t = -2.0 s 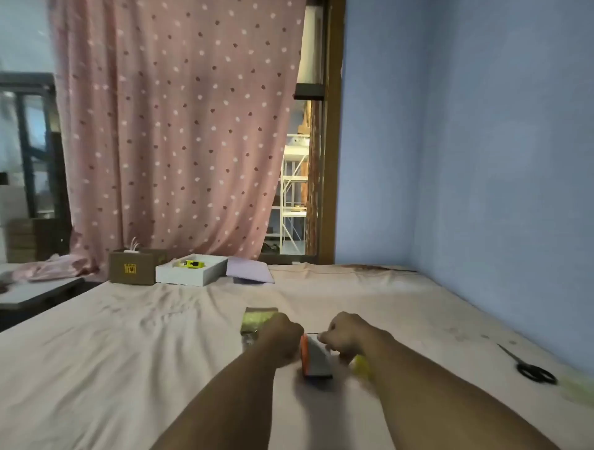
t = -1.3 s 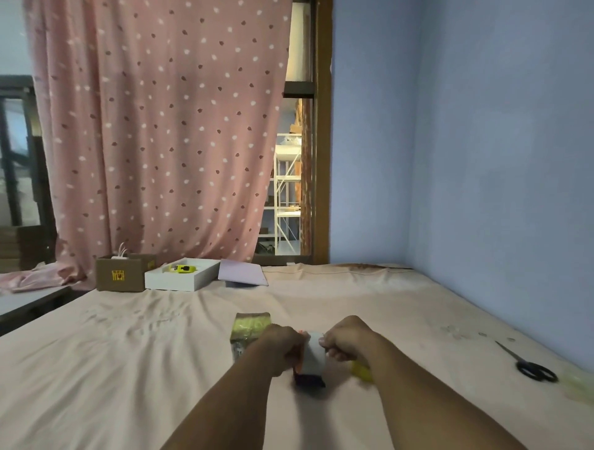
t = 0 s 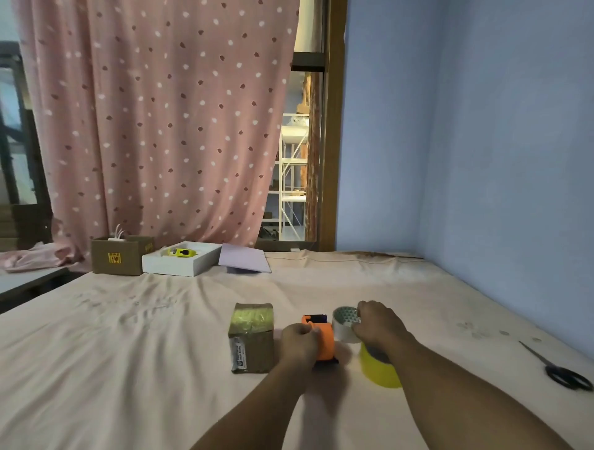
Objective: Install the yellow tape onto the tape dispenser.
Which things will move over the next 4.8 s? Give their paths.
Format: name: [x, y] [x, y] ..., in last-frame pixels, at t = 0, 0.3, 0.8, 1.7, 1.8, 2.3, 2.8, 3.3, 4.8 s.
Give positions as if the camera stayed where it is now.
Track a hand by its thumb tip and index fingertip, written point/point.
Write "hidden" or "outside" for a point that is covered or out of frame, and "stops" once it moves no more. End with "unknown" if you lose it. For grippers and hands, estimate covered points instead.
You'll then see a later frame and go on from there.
orange and blue tape dispenser: [319, 340] [318, 342] [313, 349] [311, 351] [311, 350] [304, 349] [309, 349] stops
yellow tape roll: [380, 368] [386, 367] [385, 356] [334, 348] [334, 347] [320, 348] [316, 358] stops
white tape roll: [347, 324] [345, 340] stops
left hand: [315, 329]/[315, 329] [317, 331]/[320, 335] [308, 338]/[313, 344] [301, 335]/[306, 336] [302, 330]/[306, 333] [301, 333]/[310, 340] [325, 356]/[320, 355] [323, 362]/[323, 355] [325, 363]/[322, 364]
right hand: [357, 324]/[361, 318] [348, 345]/[377, 348] [382, 358]/[393, 360] [334, 325]/[335, 328] [332, 322]/[332, 325] [321, 322]/[320, 328] [320, 307]/[324, 327] [316, 315]/[318, 330] [325, 320]/[320, 323]

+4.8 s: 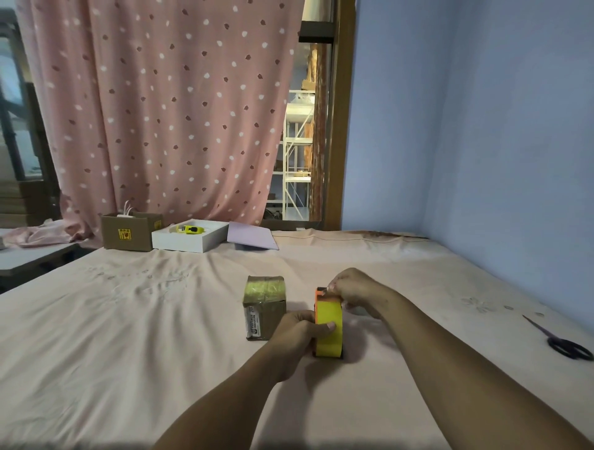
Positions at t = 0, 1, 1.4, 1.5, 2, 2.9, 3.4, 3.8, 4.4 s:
orange and blue tape dispenser: [321, 315] [322, 317] [337, 324] [343, 325] [341, 330] [341, 331] [341, 332] [342, 333] [345, 343]
yellow tape roll: [329, 327] [329, 327] [327, 336] [327, 339] [329, 341] [327, 342] [328, 343] [327, 343] [324, 347]
left hand: [337, 330]/[333, 332] [335, 326]/[334, 327] [333, 305]/[321, 322] [332, 303]/[318, 323] [342, 324]/[340, 332] [339, 326]/[339, 333] [340, 328]/[336, 336] [338, 326]/[335, 336] [338, 321]/[338, 336]
right hand: [336, 292]/[331, 294] [330, 294]/[326, 287] [333, 290]/[331, 286] [335, 293]/[333, 289] [339, 300]/[340, 295] [341, 295]/[341, 296] [334, 299]/[337, 296] [337, 311]/[342, 307] [343, 315]/[350, 313]

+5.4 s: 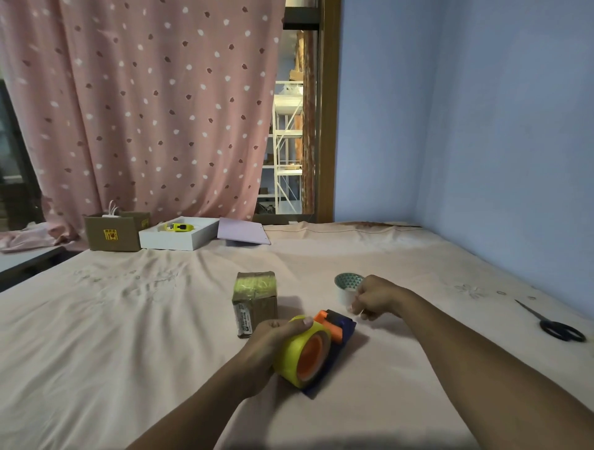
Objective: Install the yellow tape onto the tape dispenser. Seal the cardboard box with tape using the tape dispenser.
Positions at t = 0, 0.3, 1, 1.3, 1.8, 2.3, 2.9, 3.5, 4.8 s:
orange and blue tape dispenser: [327, 347] [323, 348] [331, 283] [319, 275] [294, 248] [267, 253] [272, 259] [277, 270] [311, 269]
yellow tape roll: [304, 353] [300, 356] [307, 300] [300, 293] [295, 274] [291, 264] [296, 261] [302, 273] [335, 280]
left hand: [315, 322]/[317, 337] [304, 323]/[310, 337] [291, 264]/[304, 278] [288, 258]/[301, 271] [215, 259]/[225, 263] [216, 245]/[221, 258] [223, 276]/[227, 280] [233, 297]/[236, 292] [243, 275]/[252, 283]
right hand: [353, 310]/[359, 308] [351, 331]/[353, 326] [344, 274]/[311, 279] [297, 291]/[288, 280] [289, 266]/[290, 248] [274, 257]/[257, 238] [278, 259]/[259, 246] [287, 266]/[265, 253] [323, 272]/[303, 256]

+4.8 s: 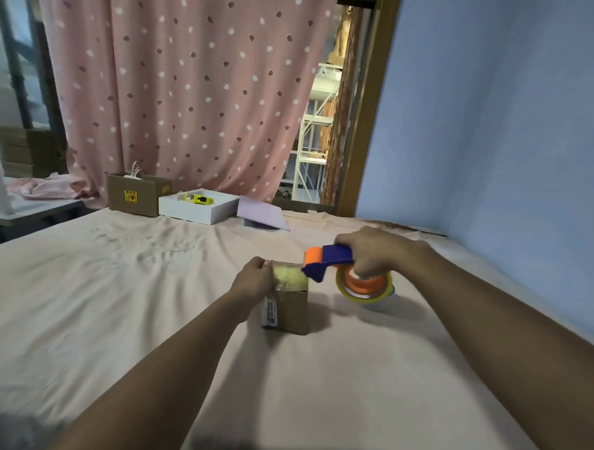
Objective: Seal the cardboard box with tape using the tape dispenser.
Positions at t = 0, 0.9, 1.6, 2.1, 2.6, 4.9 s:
orange and blue tape dispenser: [340, 265] [349, 284] [350, 287] [352, 294] [355, 301] hidden
yellow tape roll: [365, 281] [378, 292] [382, 296] [381, 310] [380, 323] hidden
small taped cardboard box: [286, 299] [299, 309] stops
left hand: [265, 260]/[273, 269] [316, 271]/[303, 271] [317, 276]/[307, 273] [318, 277]/[308, 272] [313, 272]/[305, 273] [309, 266]/[306, 271]
right hand: [353, 271]/[332, 250] [364, 297]/[346, 268] [364, 289]/[348, 270] unknown

